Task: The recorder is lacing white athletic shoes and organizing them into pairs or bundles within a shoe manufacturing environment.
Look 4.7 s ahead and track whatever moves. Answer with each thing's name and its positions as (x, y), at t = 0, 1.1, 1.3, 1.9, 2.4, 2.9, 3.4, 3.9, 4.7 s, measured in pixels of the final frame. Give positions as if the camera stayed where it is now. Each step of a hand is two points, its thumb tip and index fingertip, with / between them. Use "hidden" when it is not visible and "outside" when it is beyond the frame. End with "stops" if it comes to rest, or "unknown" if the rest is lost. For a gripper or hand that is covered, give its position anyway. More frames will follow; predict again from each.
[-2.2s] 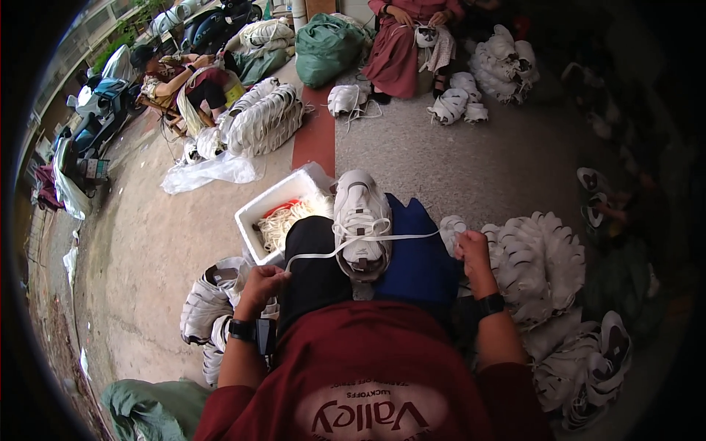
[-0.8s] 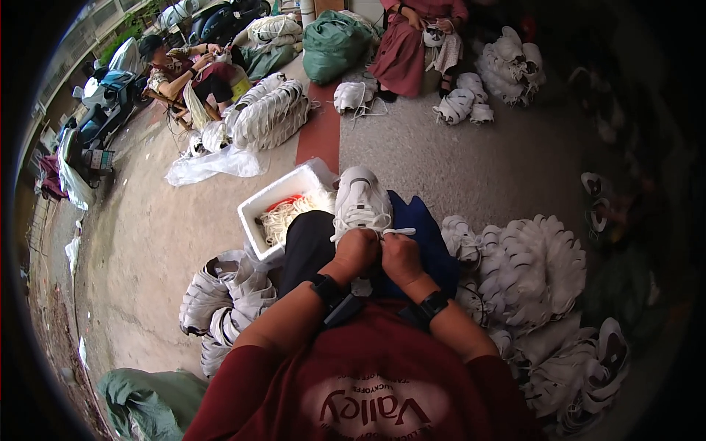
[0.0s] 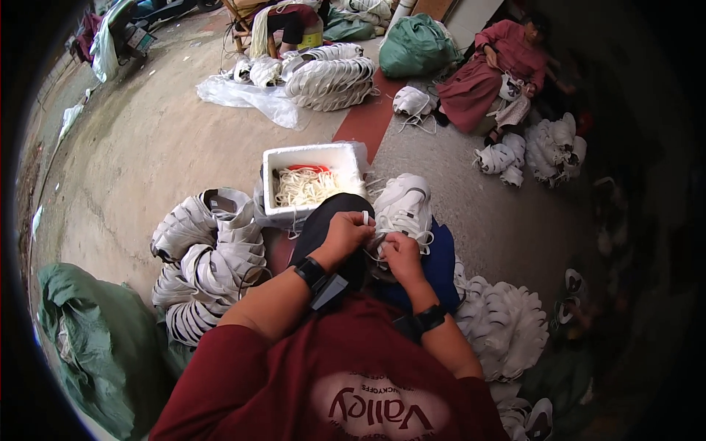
stack of white laced shoe uppers: (402, 212) (402, 220) (403, 220) (403, 225) (407, 224) (422, 227) (405, 222) (419, 213) (416, 211)
left hand: (373, 229)/(373, 228) (374, 239)/(373, 219) (378, 234)/(373, 214) (363, 216)/(365, 206) (369, 220)/(371, 215) (366, 223)/(369, 218) (365, 219)/(368, 217) (382, 213)/(382, 206) (398, 239)/(400, 232)
right hand: (386, 245)/(382, 242) (386, 273)/(386, 272) (385, 279)/(385, 278) (398, 277)/(399, 271) (389, 283)/(393, 275) (430, 267)/(444, 247) (385, 271)/(388, 256) (376, 246)/(387, 238) (407, 242)/(403, 239)

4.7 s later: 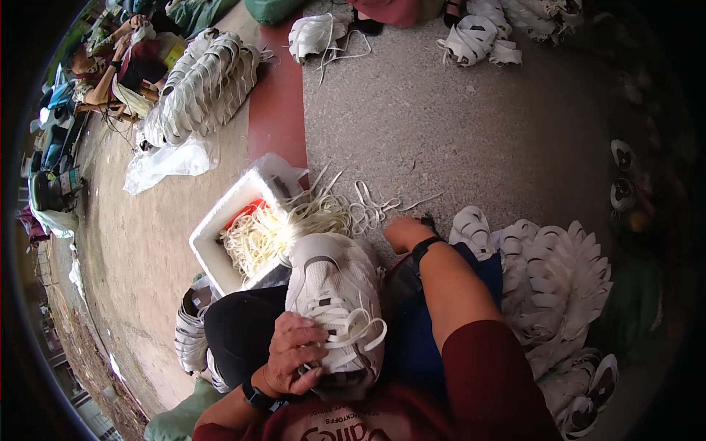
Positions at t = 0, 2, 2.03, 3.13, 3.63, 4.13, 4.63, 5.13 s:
stack of white laced shoe uppers: (335, 309) (295, 373) (295, 373) (295, 373) (298, 370) (308, 339) (319, 363) (327, 351)
long white fabric strip: hidden outside outside (338, 440) (252, 351) (275, 353) (258, 373) (257, 370)
left hand: (324, 369)/(325, 354) outside outside outside/(340, 435) (267, 324)/(275, 330) (314, 293)/(319, 296) (337, 338)/(364, 330) (354, 319)/(374, 293)
right hand: (393, 240)/(389, 235) outside outside (348, 439)/(358, 436) (341, 376)/(348, 366) (352, 366)/(351, 340) (370, 405)/(373, 370) (367, 397)/(368, 352)

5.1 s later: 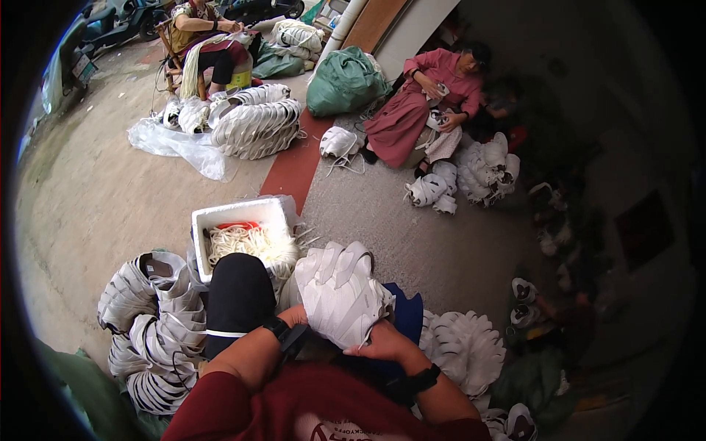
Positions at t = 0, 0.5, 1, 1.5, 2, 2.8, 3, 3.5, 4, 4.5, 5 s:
stack of white laced shoe uppers: (340, 294) (337, 291) (341, 273) (356, 276) (355, 289) (319, 281) (307, 282) (324, 283) (345, 289) (328, 267) (320, 268)
stack of white laced shoe uppers: hidden hidden hidden hidden (426, 312) (385, 319) (388, 318) (408, 306) (455, 300) (383, 302) (371, 297)
long white fabric strip: (226, 333) (226, 333) (222, 334) (258, 341) (349, 311) (311, 313) (302, 313) (316, 313) (279, 318) (240, 323) (233, 321)
left hand: (347, 292)/(358, 285) (338, 296)/(349, 292) (309, 287)/(313, 283) (362, 318)/(364, 301) (337, 298)/(332, 302) (318, 306)/(300, 307) (311, 307)/(288, 304) (322, 306)/(304, 305) (341, 297)/(335, 302) (348, 316)/(359, 300) (350, 325)/(365, 299)
right hand: (348, 351)/(351, 318) (344, 344)/(349, 307) (330, 316)/(342, 281) (319, 307)/(321, 300) (419, 318)/(419, 327) (373, 349)/(373, 343) (378, 350)/(377, 347) (396, 327)/(396, 321) (459, 340)/(461, 312) (384, 359)/(381, 319) (374, 341)/(373, 306)

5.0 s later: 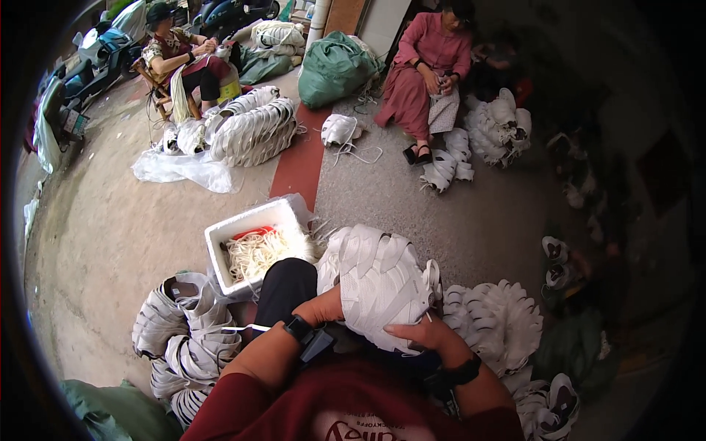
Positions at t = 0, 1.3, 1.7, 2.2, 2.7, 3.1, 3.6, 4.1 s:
stack of white laced shoe uppers: (383, 287) (375, 289) (386, 301) (359, 277) (361, 270) (371, 268) (380, 282) (389, 274)
long white fabric strip: (252, 327) hidden (262, 328) (260, 326) (273, 343) (277, 342) (410, 295) (399, 308)
left hand: (369, 316)/(382, 288) (359, 297)/(363, 276) (325, 290)/(328, 288) (321, 279)/(332, 279) (403, 323)/(418, 304) (382, 298)/(401, 284) (398, 309)/(404, 283) (397, 303)/(414, 265)
right hand: (390, 333)/(388, 295) (371, 336)/(364, 303) (378, 341)/(382, 303) (342, 312)/(339, 280) (357, 302)/(349, 291) (357, 314)/(348, 294) (437, 287)/(431, 304) (402, 316)/(409, 319)

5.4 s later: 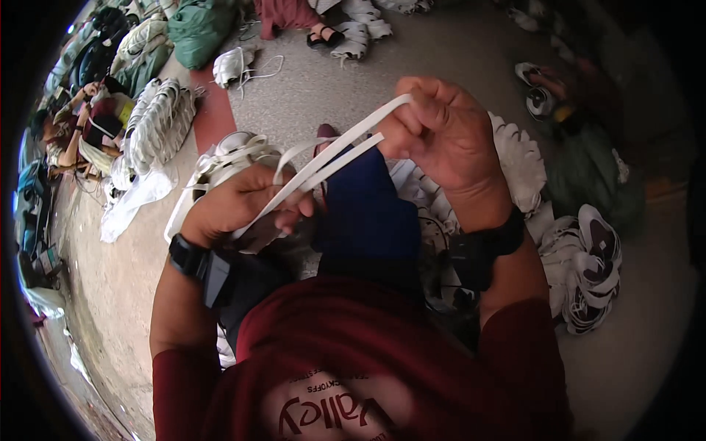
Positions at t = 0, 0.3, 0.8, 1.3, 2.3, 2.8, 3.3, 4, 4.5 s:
stack of white laced shoe uppers: (235, 180) (260, 181) (267, 189) (265, 186) (267, 185) (265, 184) (267, 181) (251, 166) (251, 166)
small stack of white shoe uppers: hidden hidden (431, 228) (431, 228) (431, 228) (429, 224) (428, 225) (448, 195) (370, 162)
long white fabric strip: (329, 154) (344, 191) (297, 213) (289, 221) (293, 226) (308, 254) (295, 245) (347, 222) (347, 222)
black cable: (437, 237) (437, 237) (427, 255) (432, 296) (453, 297) (430, 279) (430, 279) (430, 279) hidden
left hand: (299, 190)/(309, 209) (288, 198)/(290, 203) (290, 188)/(274, 206) (297, 185)/(281, 201) (291, 187)/(281, 205) (293, 234)/(290, 231) (295, 205)/(288, 215) (308, 195)/(327, 182) (308, 192)/(333, 183)
right hand: (422, 88)/(432, 129) (483, 151)/(478, 164) (433, 256)/(441, 253) (403, 304)/(403, 307) (426, 307)/(429, 303) (443, 280)/(444, 269) (431, 276)/(430, 262) (466, 215)/(461, 205) (424, 190)/(408, 145)

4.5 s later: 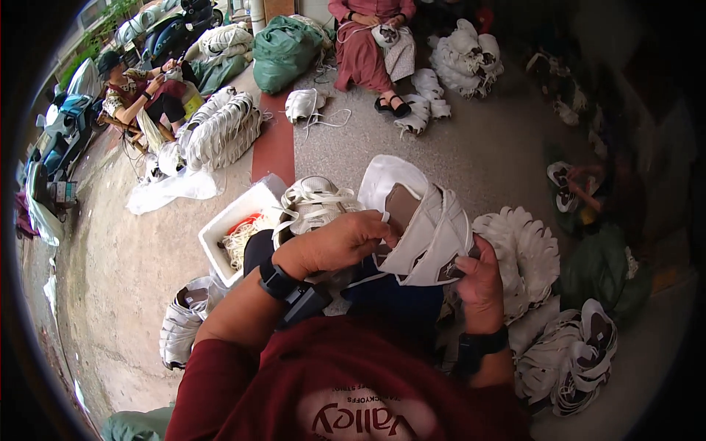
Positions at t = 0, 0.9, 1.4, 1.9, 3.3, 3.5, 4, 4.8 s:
small stack of white shoe uppers: (425, 234) (398, 227) (389, 229) (388, 224) (272, 213) (263, 214) (289, 196) (288, 193)
long white fabric strip: (367, 280) hidden hidden hidden hidden hidden hidden (377, 207)
left hand: (372, 245)/(393, 244) (380, 245)/(395, 235) (379, 258)/(399, 250) (387, 240)/(403, 221) (384, 255)/(386, 246) (373, 228)/(378, 234) (386, 180)/(405, 219) (353, 192)/(371, 212)
right hand: (461, 263)/(453, 226) (433, 263)/(409, 230) (432, 262)/(406, 217) (422, 254)/(399, 209) (281, 288)/(280, 253) (271, 292)/(269, 252) (328, 266)/(323, 243) (353, 226)/(351, 220)

